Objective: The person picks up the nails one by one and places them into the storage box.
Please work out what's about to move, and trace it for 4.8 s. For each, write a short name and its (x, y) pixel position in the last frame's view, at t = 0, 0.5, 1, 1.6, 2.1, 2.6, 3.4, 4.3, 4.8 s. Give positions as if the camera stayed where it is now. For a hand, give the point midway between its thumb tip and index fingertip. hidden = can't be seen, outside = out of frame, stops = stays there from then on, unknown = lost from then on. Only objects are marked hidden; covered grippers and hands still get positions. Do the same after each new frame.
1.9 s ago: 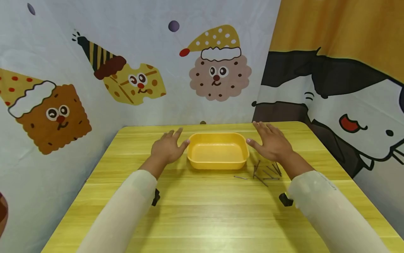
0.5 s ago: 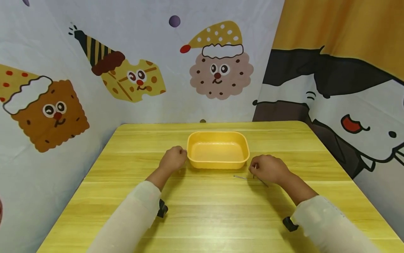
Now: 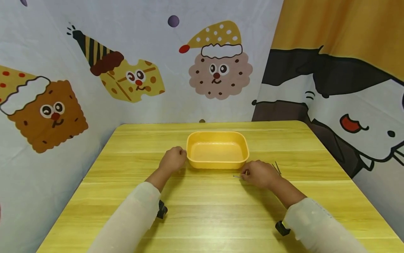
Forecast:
thin metal nail: (237, 176) (237, 176) (237, 176) (237, 178) (238, 173) (236, 162) (237, 147) hidden hidden
right hand: (242, 177) (243, 180) (247, 182) (248, 183) (247, 176) (245, 167) (242, 154) (236, 156) (231, 157)

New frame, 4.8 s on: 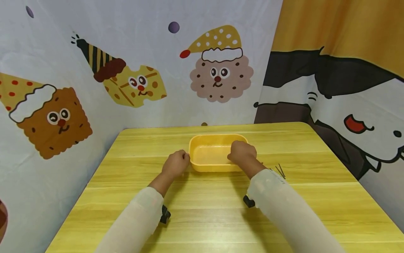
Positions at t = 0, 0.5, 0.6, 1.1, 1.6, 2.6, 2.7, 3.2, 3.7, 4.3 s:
right hand: (233, 160) (232, 158) (233, 158) (232, 162) (232, 162) (236, 154) (238, 153) (254, 150) (273, 155) (279, 167)

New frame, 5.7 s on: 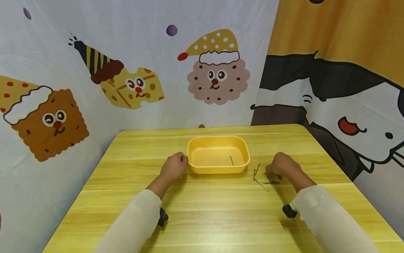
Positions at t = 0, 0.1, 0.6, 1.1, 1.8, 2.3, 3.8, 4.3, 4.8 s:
thin metal nail: (268, 174) (268, 171) (264, 162) (258, 159) (245, 158) (239, 158) (228, 160) (227, 161) hidden
right hand: (273, 170) (272, 169) (265, 158) (260, 155) (247, 154) (240, 155) (228, 158) stops

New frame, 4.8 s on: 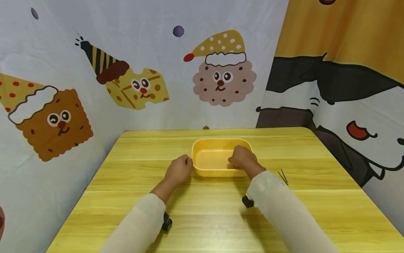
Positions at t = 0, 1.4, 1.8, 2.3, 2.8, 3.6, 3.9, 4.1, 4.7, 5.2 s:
right hand: (235, 162) (235, 163) (235, 163) (235, 159) (240, 155) (260, 154) (266, 158) (268, 162) (269, 170) (267, 173)

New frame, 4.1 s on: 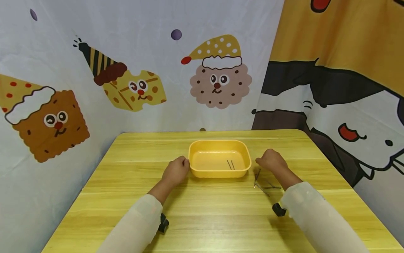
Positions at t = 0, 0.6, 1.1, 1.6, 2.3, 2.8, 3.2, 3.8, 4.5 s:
thin metal nail: (258, 174) (258, 174) (258, 176) (261, 176) (260, 163) (253, 161) (250, 160) (244, 161) (238, 163)
right hand: (263, 163) (264, 171) (263, 174) (263, 173) (262, 158) (256, 155) (252, 155) (245, 156) (239, 158)

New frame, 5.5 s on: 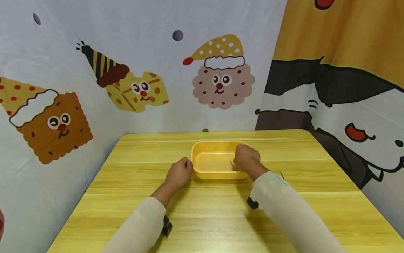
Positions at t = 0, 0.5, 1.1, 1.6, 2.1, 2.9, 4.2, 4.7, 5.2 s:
right hand: (239, 164) (238, 163) (239, 164) (238, 163) (239, 161) (256, 158) unknown

